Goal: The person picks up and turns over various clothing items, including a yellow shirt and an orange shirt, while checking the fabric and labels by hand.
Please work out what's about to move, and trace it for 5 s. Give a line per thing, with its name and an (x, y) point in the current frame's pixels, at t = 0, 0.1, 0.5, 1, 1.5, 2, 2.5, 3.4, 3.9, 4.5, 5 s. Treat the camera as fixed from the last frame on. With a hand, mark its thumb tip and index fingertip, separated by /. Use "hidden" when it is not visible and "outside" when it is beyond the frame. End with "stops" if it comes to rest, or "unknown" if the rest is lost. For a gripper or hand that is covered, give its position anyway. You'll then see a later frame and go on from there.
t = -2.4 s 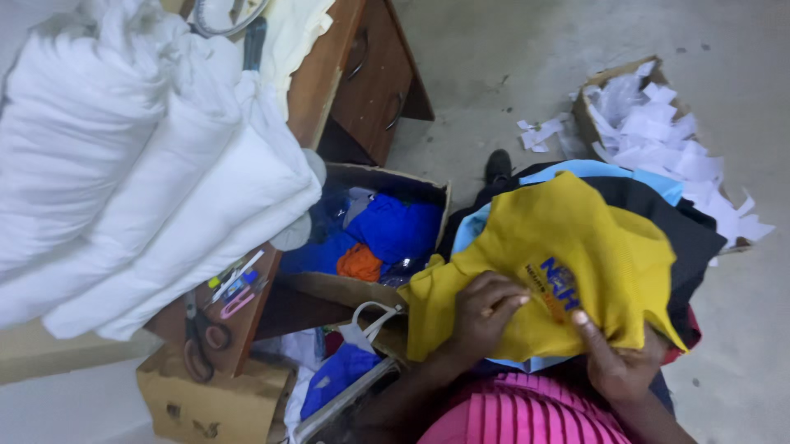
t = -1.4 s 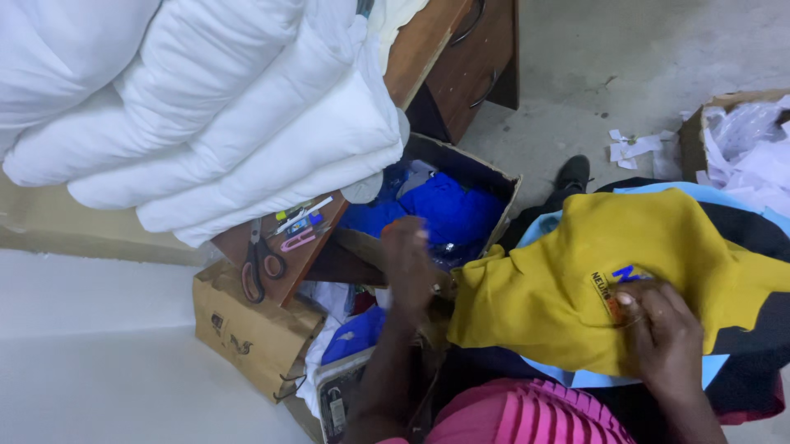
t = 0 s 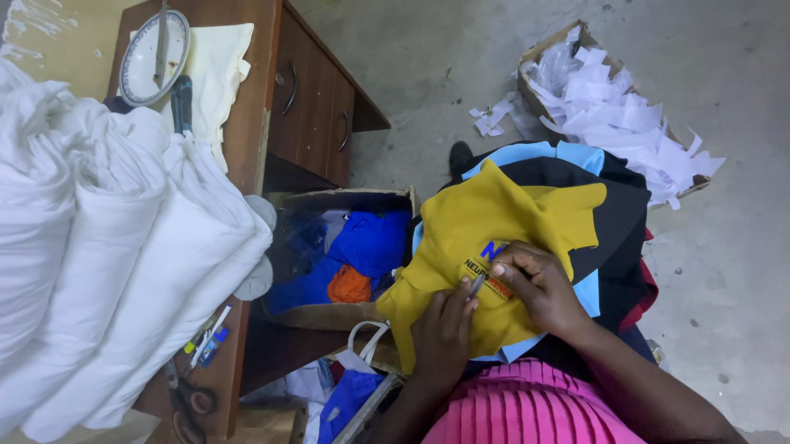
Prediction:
pink thread snips: (474, 290) (475, 289) (484, 283) (491, 283) (494, 277) (496, 277) (485, 286) (497, 315) (498, 267) (485, 261) (483, 265)
left hand: (473, 301)/(469, 280) (473, 299)/(470, 280) (488, 293)/(480, 269) (497, 288)/(488, 265) (497, 289)/(491, 266) (502, 290)/(492, 265) (513, 323)/(484, 267) (497, 317)/(512, 302) (504, 259)/(510, 248) (495, 251)/(499, 249) (492, 258)/(494, 249)
right hand: (495, 266)/(493, 278) (499, 264)/(498, 278) (523, 247)/(511, 258) (526, 252)/(515, 265) (547, 244)/(536, 255) (538, 253)/(527, 268) (659, 251)/(605, 288) (526, 261)/(515, 242) (527, 247)/(519, 238) (505, 230)/(502, 228) (511, 230)/(513, 222)

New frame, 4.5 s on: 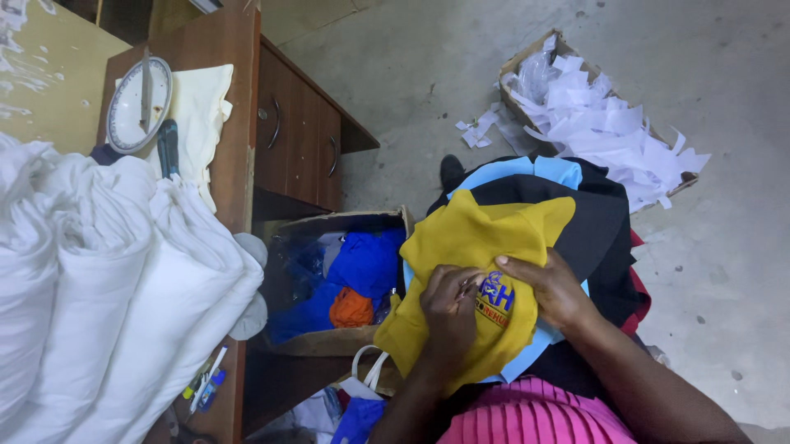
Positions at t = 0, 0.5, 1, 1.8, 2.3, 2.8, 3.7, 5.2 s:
left hand: (479, 276)/(483, 274) (477, 282)/(479, 274) (476, 298)/(474, 269) (486, 298)/(483, 268) stops
right hand: (485, 256)/(483, 253) (492, 255)/(494, 247) (492, 255)/(491, 240) (502, 264)/(495, 240) (506, 264)/(498, 240) stops

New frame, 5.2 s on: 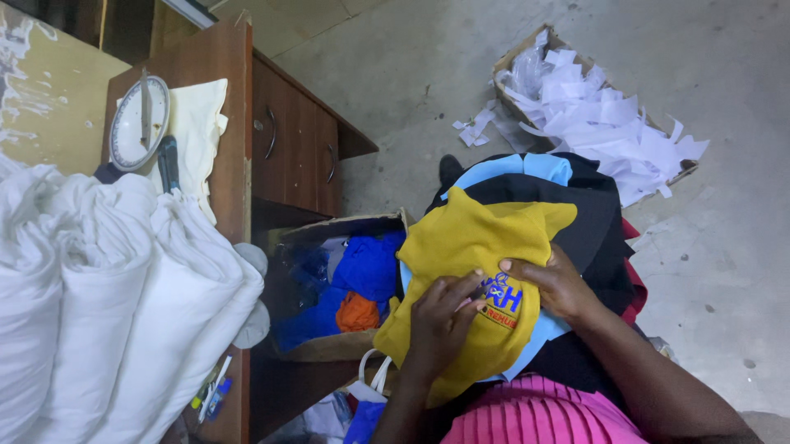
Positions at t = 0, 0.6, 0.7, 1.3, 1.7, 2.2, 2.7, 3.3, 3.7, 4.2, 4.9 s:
pink thread snips: (474, 296) (478, 297) (479, 296) (480, 296) (482, 295) (483, 294) (478, 294) (485, 315) hidden hidden (429, 316)
left hand: (479, 300)/(479, 271) (481, 299)/(479, 281) (479, 296)/(480, 280) (482, 298)/(482, 283) (481, 297)/(483, 281) (481, 296)/(483, 279) (480, 301)/(483, 280) (500, 332)/(499, 305) (423, 272)/(426, 256) (466, 303)/(470, 282) (430, 302)/(433, 282)
right hand: (503, 267)/(494, 239) (504, 271)/(494, 239) (504, 271)/(495, 240) (505, 270)/(497, 240) (505, 269)/(497, 241) (506, 269)/(498, 237) (506, 269)/(495, 240) (509, 260)/(495, 236) (520, 244)/(506, 238) (517, 244)/(505, 243) (511, 302)/(506, 279)

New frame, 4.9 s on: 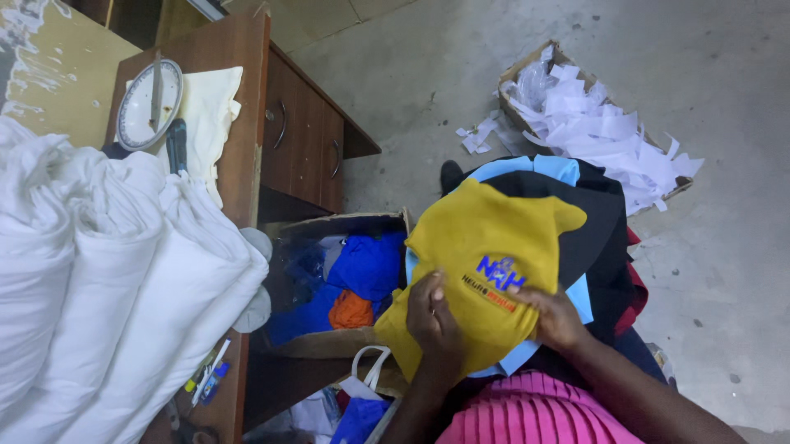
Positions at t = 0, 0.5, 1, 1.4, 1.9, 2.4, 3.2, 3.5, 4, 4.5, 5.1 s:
pink thread snips: (434, 305) (480, 311) (459, 294) (460, 289) (466, 282) (461, 288) (468, 285) stops
left hand: (437, 290)/(439, 272) (485, 315)/(472, 280) (467, 303)/(474, 286) (468, 300)/(476, 286) (474, 293)/(481, 275) (470, 296)/(476, 281) (474, 295)/(479, 277) stops
right hand: (512, 299)/(507, 277) (518, 281)/(509, 255) (518, 283)/(503, 263) (520, 284)/(506, 256) (521, 283)/(506, 258) (525, 286)/(511, 264) (516, 284)/(507, 251) stops

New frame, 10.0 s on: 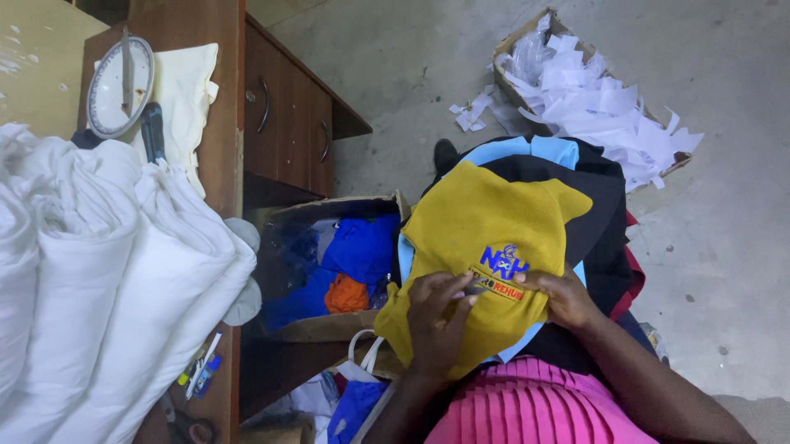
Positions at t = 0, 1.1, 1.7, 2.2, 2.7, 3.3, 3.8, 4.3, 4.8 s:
pink thread snips: (465, 290) (484, 315) (480, 312) (483, 309) (481, 309) (483, 310) (481, 311) (474, 308) (475, 306)
left hand: (472, 295)/(470, 276) (495, 318)/(483, 299) (489, 318)/(479, 300) (490, 316)/(485, 298) (487, 315)/(479, 296) (490, 316)/(482, 298) (488, 317)/(477, 297) (484, 312)/(472, 295) (481, 312)/(474, 294)
right hand: (515, 278)/(503, 249) (536, 278)/(526, 265) (536, 296)/(535, 280) (533, 277)/(524, 257) (539, 277)/(531, 261) (538, 282)/(532, 271) (532, 277)/(523, 260) stops

